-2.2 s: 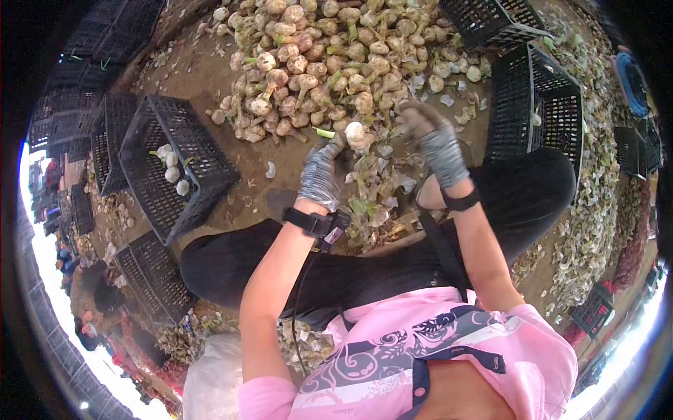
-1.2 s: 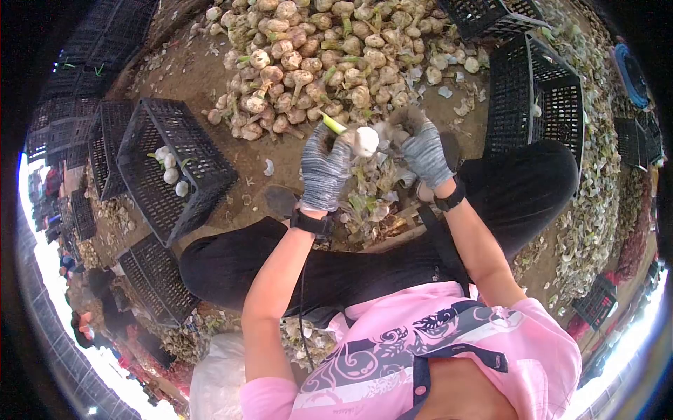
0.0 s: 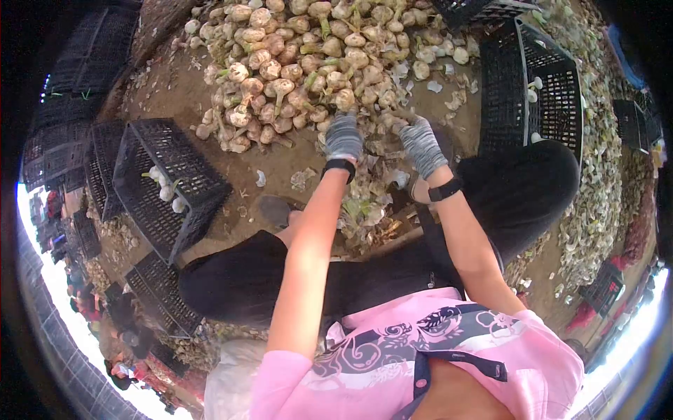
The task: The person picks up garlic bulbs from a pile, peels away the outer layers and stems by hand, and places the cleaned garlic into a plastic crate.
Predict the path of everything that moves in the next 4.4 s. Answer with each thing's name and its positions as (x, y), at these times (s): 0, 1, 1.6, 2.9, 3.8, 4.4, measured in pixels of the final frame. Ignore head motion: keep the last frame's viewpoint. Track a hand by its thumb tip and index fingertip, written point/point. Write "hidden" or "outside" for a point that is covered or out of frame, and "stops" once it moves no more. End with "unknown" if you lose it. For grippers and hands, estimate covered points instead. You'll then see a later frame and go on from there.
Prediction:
left hand: (358, 128)/(349, 114) (355, 164)/(336, 133) (366, 172)/(336, 141) (289, 133)/(327, 143) (326, 141)/(338, 142) (320, 150)/(332, 139)
right hand: (394, 118)/(387, 113) (375, 132)/(375, 129) (364, 146)/(362, 131) (359, 161)/(361, 154) (365, 171)/(360, 162) (370, 168)/(365, 157)

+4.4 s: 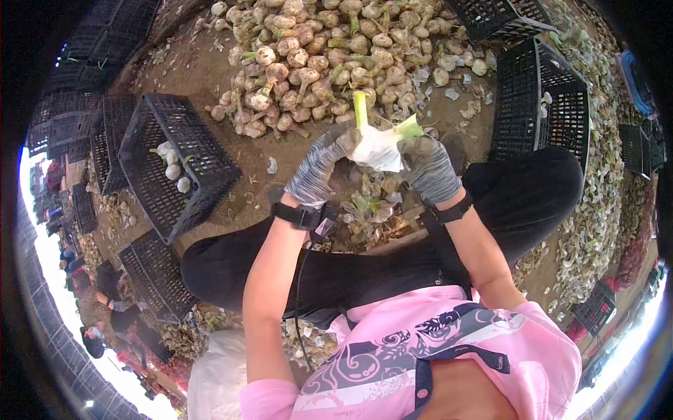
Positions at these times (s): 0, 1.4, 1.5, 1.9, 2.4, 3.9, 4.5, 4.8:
large garlic bulb with thick green stem: (368, 143) (165, 149) (159, 155) stops
yellowish garlic bulb with short stem: hidden hidden hidden hidden (353, 122) (378, 139) (378, 142) (365, 142)
left hand: (355, 132)/(363, 126) (154, 174)/(165, 155) (145, 179)/(156, 165) (265, 123)/(270, 121) (366, 141)/(350, 111) (361, 133)/(365, 126) (356, 132)/(375, 126) (344, 120)/(365, 122)
right hand: (394, 159)/(391, 148) (389, 160)/(393, 157) (389, 145)/(391, 144) (379, 134)/(377, 132) (375, 120)/(372, 113) (387, 132)/(381, 125) (389, 134)/(384, 117) (391, 139)/(384, 127)

